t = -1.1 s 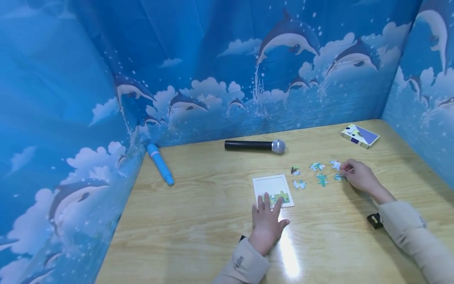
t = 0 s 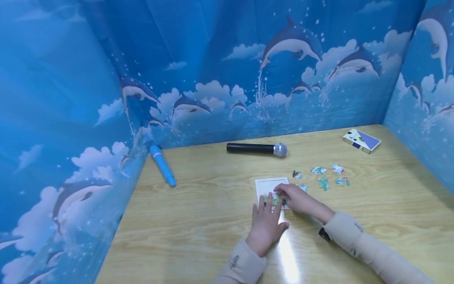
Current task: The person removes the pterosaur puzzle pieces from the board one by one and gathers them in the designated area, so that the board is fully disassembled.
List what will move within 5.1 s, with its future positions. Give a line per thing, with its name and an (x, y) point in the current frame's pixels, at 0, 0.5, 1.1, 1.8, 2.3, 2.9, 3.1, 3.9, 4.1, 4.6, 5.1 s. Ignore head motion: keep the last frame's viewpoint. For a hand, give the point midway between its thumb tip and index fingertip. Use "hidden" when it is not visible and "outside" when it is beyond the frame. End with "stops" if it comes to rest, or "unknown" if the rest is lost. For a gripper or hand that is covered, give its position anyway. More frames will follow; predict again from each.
green and dark corner puzzle piece: (266, 201) (266, 201) (266, 200) (267, 199) (268, 196) (305, 207) (307, 206) hidden hidden hidden hidden
right hand: (278, 196) (272, 198) (268, 199) (272, 199) (272, 193) (304, 202) (306, 204) (283, 198) (278, 197) (282, 203) (286, 196)

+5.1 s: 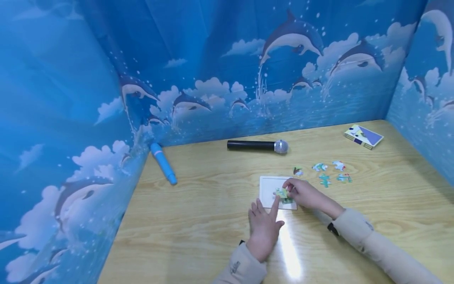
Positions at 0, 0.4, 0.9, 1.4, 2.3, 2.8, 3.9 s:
light green edge puzzle piece: (281, 193) (322, 197) (331, 199) (333, 199) stops
green corner puzzle piece: (287, 200) (287, 200) (287, 200) (287, 200) (289, 198) (288, 197) (357, 198)
right hand: (287, 193) (325, 196) (337, 198) (317, 196) (286, 199) (286, 199) (352, 197)

